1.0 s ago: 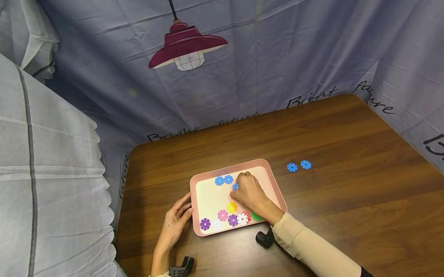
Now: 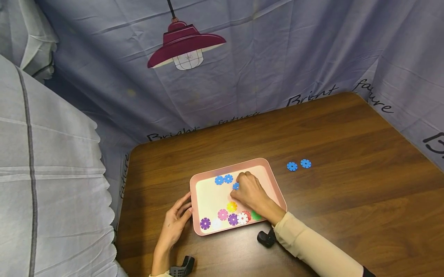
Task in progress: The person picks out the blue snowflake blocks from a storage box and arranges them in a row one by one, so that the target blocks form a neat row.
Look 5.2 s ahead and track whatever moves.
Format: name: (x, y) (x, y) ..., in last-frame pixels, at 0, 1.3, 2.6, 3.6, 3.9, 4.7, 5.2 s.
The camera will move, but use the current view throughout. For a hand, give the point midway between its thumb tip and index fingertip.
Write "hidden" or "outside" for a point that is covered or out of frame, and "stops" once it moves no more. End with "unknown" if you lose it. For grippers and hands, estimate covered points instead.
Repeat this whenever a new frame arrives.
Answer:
blue snowflake block: (237, 186) (237, 186) (236, 186) (236, 186) (236, 186) (242, 178) (254, 170)
right hand: (242, 188) (242, 188) (244, 188) (245, 187) (245, 187) (250, 181) (259, 171)

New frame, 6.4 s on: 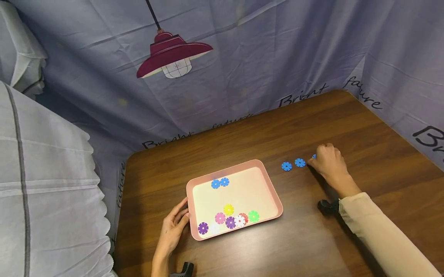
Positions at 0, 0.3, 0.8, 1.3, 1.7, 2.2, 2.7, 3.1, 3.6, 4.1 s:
right hand: (321, 161) (319, 163) (316, 154) (282, 147) (258, 155) (237, 168) (227, 176) (223, 181) (220, 182) (217, 184)

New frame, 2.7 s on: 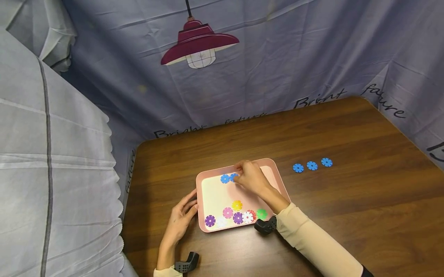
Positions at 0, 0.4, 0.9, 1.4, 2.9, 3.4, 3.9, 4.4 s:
blue snowflake block: (225, 178) (225, 178) (225, 178) (224, 179) (229, 177) (248, 167) (277, 158) (308, 154)
right hand: (240, 173) (235, 177) (232, 178) (228, 180) (234, 178) (251, 168) (281, 158) (314, 154)

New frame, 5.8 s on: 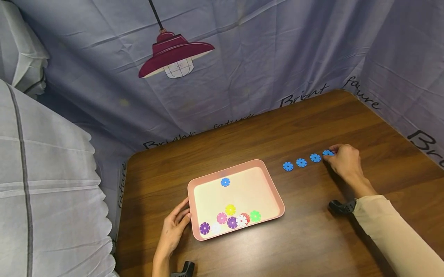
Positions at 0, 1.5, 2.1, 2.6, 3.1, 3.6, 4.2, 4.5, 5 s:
right hand: (332, 153) (301, 139) (256, 149) (240, 166) (232, 179) (230, 181) (230, 185) stops

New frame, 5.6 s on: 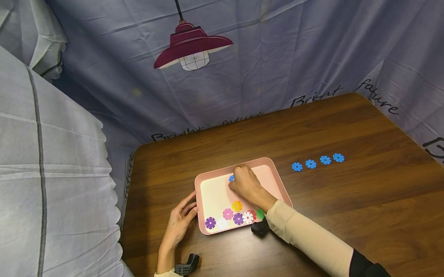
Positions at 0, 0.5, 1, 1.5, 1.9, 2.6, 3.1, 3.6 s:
blue snowflake block: (232, 178) (232, 179) (233, 179) (233, 180) (233, 179) (256, 158) (302, 145) (348, 142)
right hand: (240, 184) (241, 183) (240, 184) (240, 183) (240, 183) (260, 160) (306, 147) (350, 148)

